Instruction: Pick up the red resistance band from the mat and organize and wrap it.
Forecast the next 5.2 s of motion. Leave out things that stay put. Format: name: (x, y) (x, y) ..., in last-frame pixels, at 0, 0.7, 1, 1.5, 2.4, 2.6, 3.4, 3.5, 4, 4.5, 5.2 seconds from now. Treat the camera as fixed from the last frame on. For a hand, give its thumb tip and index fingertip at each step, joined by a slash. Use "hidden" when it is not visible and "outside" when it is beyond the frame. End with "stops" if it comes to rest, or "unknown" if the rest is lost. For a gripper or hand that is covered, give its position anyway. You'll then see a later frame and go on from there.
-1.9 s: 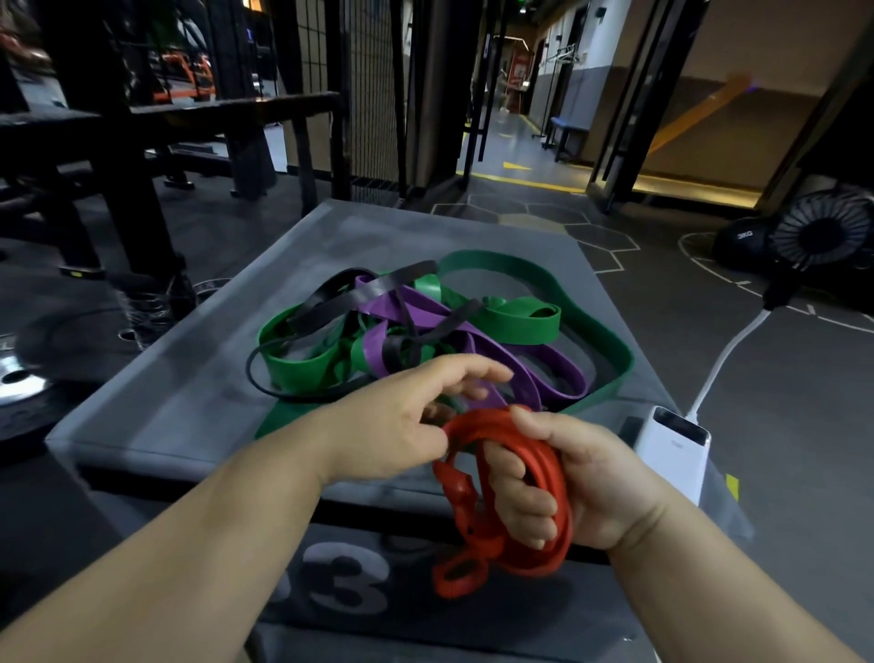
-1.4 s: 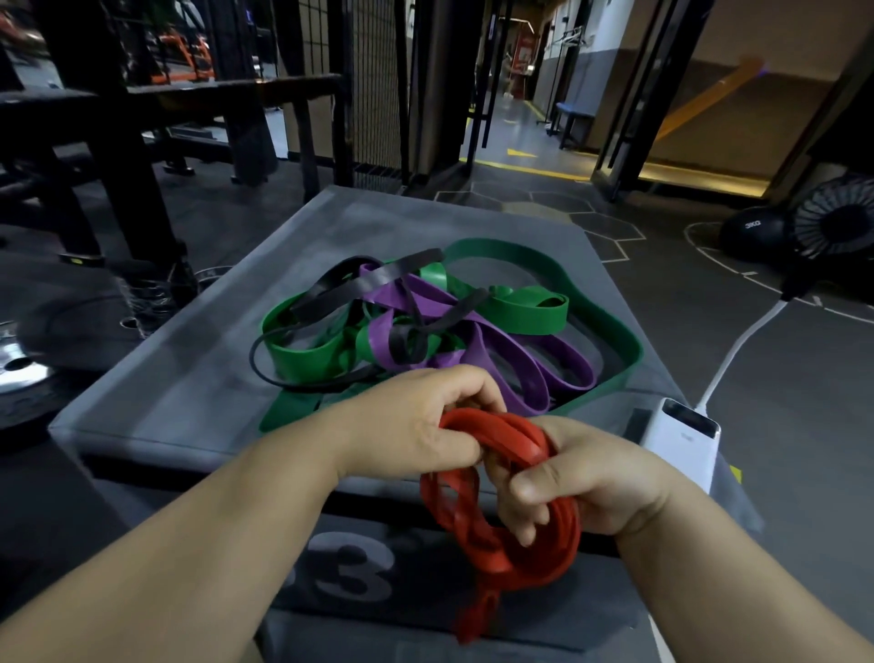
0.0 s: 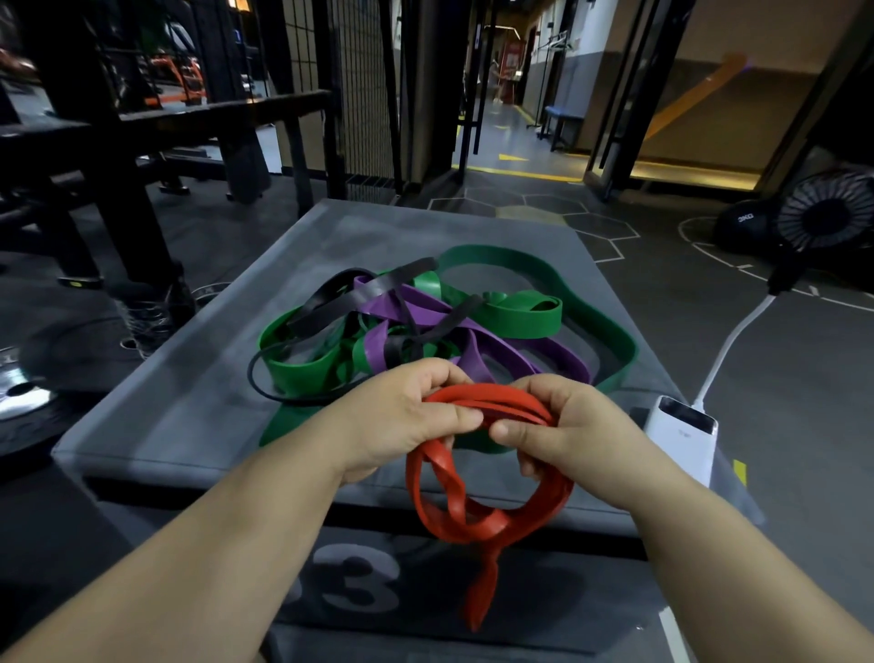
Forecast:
red resistance band: (489, 472) (500, 475) (505, 484) (524, 452) (529, 444) (546, 434) (583, 396) (595, 394) (584, 384) (581, 377) (574, 369)
left hand: (479, 418)/(480, 405) (494, 426)/(488, 402) (505, 451)/(505, 399) (497, 393)/(498, 407) (531, 430)/(527, 408) (544, 442)/(531, 424) (521, 448)/(513, 467) (482, 418)/(482, 439) (417, 375)/(423, 368) (386, 309)/(411, 313) (396, 303)/(385, 273)
right hand: (483, 429)/(492, 419) (501, 424)/(504, 419) (491, 454)/(492, 444) (582, 338)/(538, 404) (553, 321)/(527, 355) (582, 303)/(584, 350) (650, 293)/(665, 335) (663, 289)/(672, 331) (663, 302)/(670, 339) (672, 301)/(688, 343) (669, 304)/(683, 346)

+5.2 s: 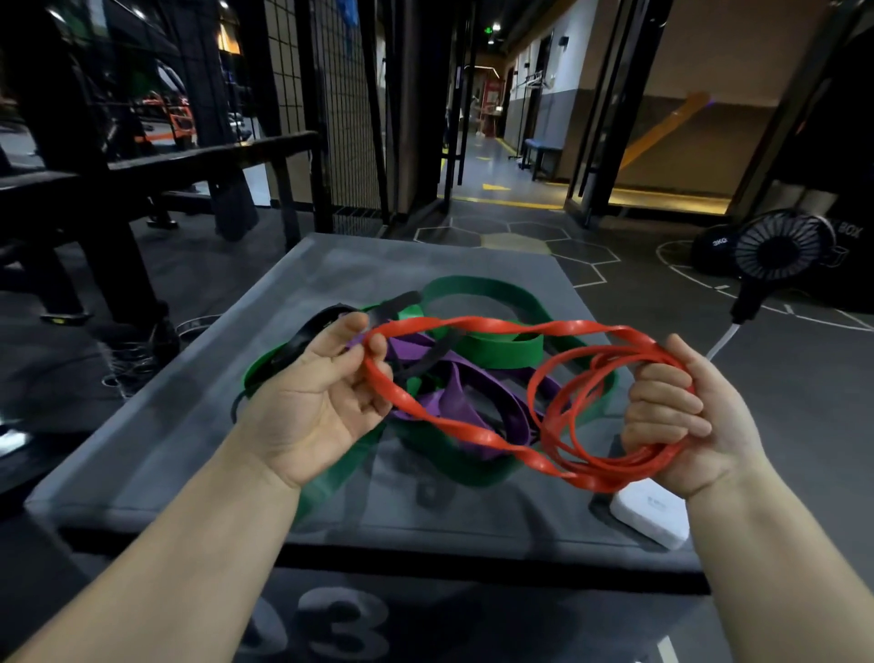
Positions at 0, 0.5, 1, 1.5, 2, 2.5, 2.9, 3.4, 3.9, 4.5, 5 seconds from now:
red resistance band: (549, 405) (571, 417) (555, 417) (546, 409) (543, 410) (543, 435) (537, 459) (535, 468) (505, 472) (496, 473) (501, 464)
left hand: (374, 347)/(364, 319) (392, 401)/(410, 392) (376, 348)/(383, 371) (381, 362)/(400, 326) (377, 359)/(390, 335) (434, 386)/(443, 385) (502, 454)/(511, 413) (517, 472)/(514, 390) (489, 435)/(503, 415) (476, 458)/(498, 424) (526, 509)/(520, 465)
right hand: (639, 338)/(651, 379) (647, 341)/(660, 382) (628, 342)/(637, 386) (623, 346)/(637, 389) (637, 341)/(659, 395) (607, 332)/(618, 395) (548, 363)/(557, 422) (549, 370)/(562, 423) (502, 385)/(474, 436) (487, 391)/(486, 453) (483, 402)/(484, 440)

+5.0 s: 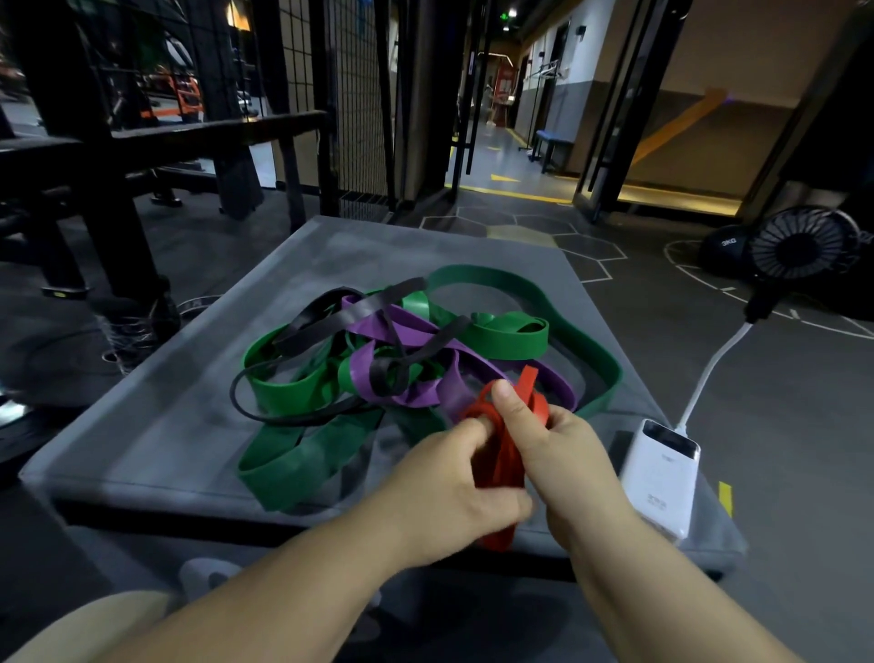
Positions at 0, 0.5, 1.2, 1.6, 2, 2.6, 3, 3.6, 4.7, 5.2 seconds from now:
red resistance band: (505, 454) (470, 477) (463, 526) (458, 517) (462, 496) (486, 495) (490, 444) (495, 442) (429, 497) (425, 476)
left hand: (530, 500)/(524, 456) (466, 441)/(476, 440) (468, 471)/(466, 470) (467, 491)/(488, 494) (466, 452)/(470, 437) (474, 493)/(482, 447) (461, 401)/(468, 385) (476, 410)/(463, 406) (443, 443)/(468, 403) (421, 394)/(429, 356)
right hand: (490, 390)/(488, 430) (504, 394)/(513, 447) (477, 489)/(469, 422) (488, 485)/(476, 446) (486, 465)/(475, 421) (500, 437)/(505, 440) (553, 402)/(535, 404) (529, 400)/(548, 417) (493, 378)/(465, 403) (481, 404)/(461, 409)

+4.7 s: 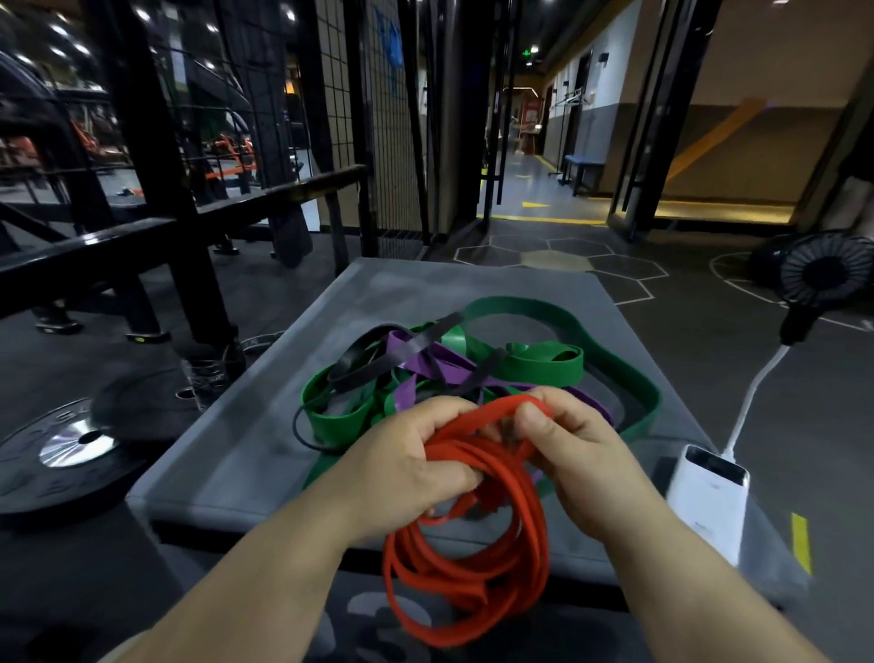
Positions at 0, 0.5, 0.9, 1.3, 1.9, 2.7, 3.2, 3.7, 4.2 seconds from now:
red resistance band: (471, 517) (467, 498) (455, 495) (479, 534) (481, 529) (465, 494) (458, 468) (452, 461) (453, 451)
left hand: (482, 469)/(503, 432) (460, 425)/(466, 392) (442, 416)/(443, 386) (496, 459)/(496, 430) (510, 457)/(500, 435) (440, 424)/(439, 384) (419, 401)/(414, 373) (409, 394)/(400, 372) (405, 394)/(396, 370)
right hand: (521, 410)/(500, 432) (514, 433)/(497, 438) (483, 441)/(467, 427) (489, 524)/(494, 478) (513, 441)/(511, 440) (522, 466)/(531, 451) (508, 420)/(486, 430) (515, 462)/(476, 437) (517, 444)/(527, 442)

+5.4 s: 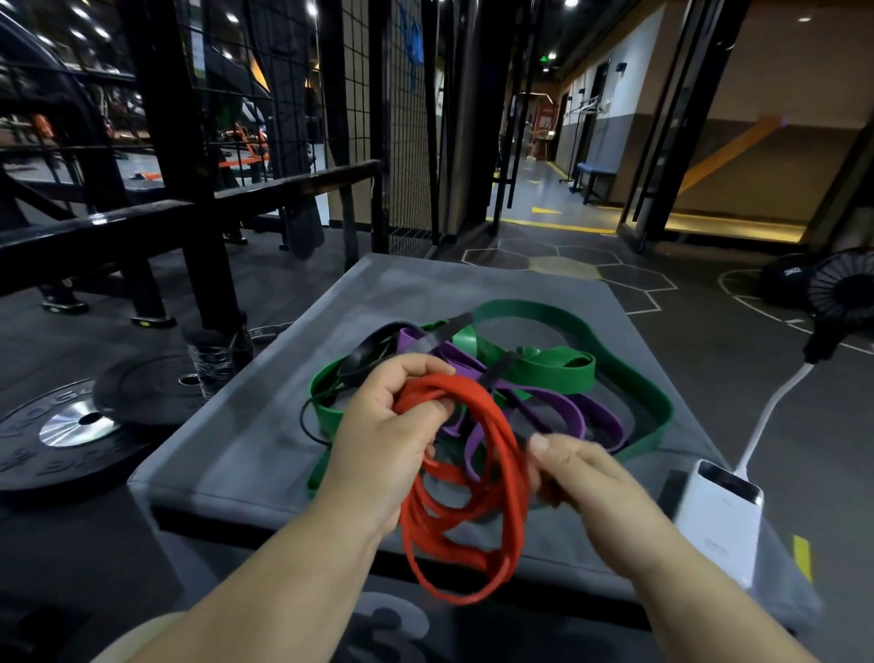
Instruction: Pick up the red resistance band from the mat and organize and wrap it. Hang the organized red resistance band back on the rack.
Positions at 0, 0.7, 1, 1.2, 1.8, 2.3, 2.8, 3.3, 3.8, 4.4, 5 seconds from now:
red resistance band: (464, 485) (504, 525) (510, 542) (515, 548) (532, 519) (553, 510) (549, 511) (533, 474) (496, 418) (189, 389) outside
left hand: (449, 400)/(460, 373) (499, 456)/(520, 424) (526, 496)/(520, 426) (523, 498)/(509, 431) (503, 437)/(520, 436) (497, 458)/(512, 465) (554, 514)/(552, 449) (504, 460)/(502, 432) (502, 428)/(468, 378) (179, 350)/(195, 267) outside
right hand: (529, 448)/(529, 495) (548, 431)/(514, 424) (509, 505)/(515, 437) (511, 515)/(504, 450) (544, 467)/(537, 413) (573, 437)/(561, 401) (545, 436)/(551, 411) (553, 441)/(563, 379) (501, 354)/(493, 309) (172, 306)/(132, 238) outside

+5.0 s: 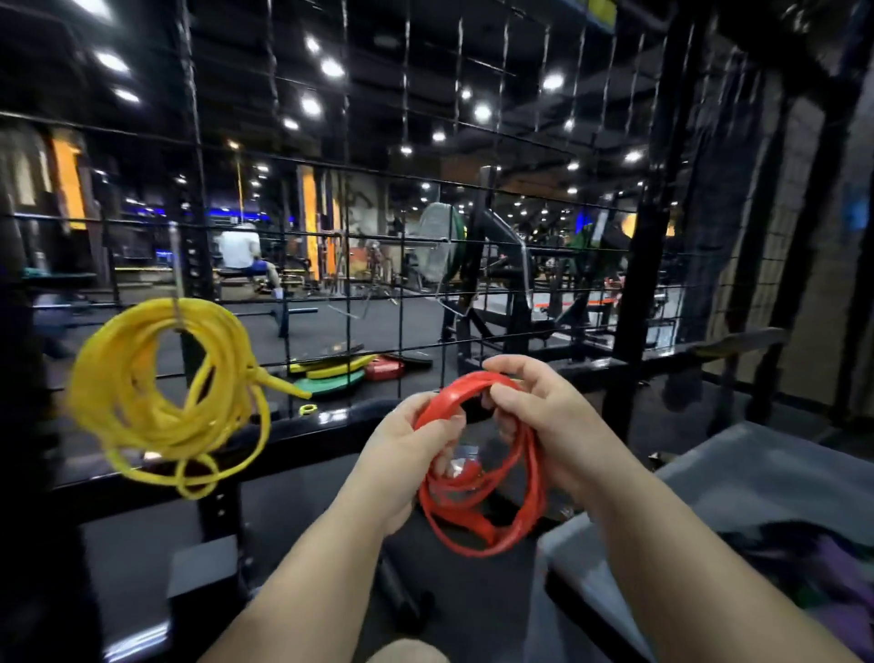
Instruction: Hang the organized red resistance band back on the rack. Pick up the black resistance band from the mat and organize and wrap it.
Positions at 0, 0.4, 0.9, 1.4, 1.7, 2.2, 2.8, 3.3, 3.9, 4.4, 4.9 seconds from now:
red resistance band: (481, 465) (406, 416) (386, 346) (379, 351) (374, 374) (358, 373) (354, 373) (332, 366) hidden hidden hidden
black resistance band: (772, 547) (772, 547) (772, 547) (772, 547) (772, 547) (772, 547) (772, 547) (772, 547) (772, 547) (868, 589) outside
left hand: (458, 421)/(459, 417) (389, 376)/(388, 366) (348, 296)/(347, 293) (344, 318)/(335, 291) (346, 338)/(330, 327) (351, 377)/(344, 376) (348, 425)/(313, 404) (419, 446)/(408, 458) (794, 573)/(767, 569) (836, 566)/(812, 559) (860, 532)/(840, 575)
right hand: (483, 392)/(480, 368) (408, 340)/(401, 323) (378, 269)/(371, 259) (366, 289)/(370, 286) (362, 318)/(369, 316) (362, 366)/(360, 350) (367, 395)/(386, 374) (458, 420)/(453, 433) (865, 614)/(866, 613) outside outside

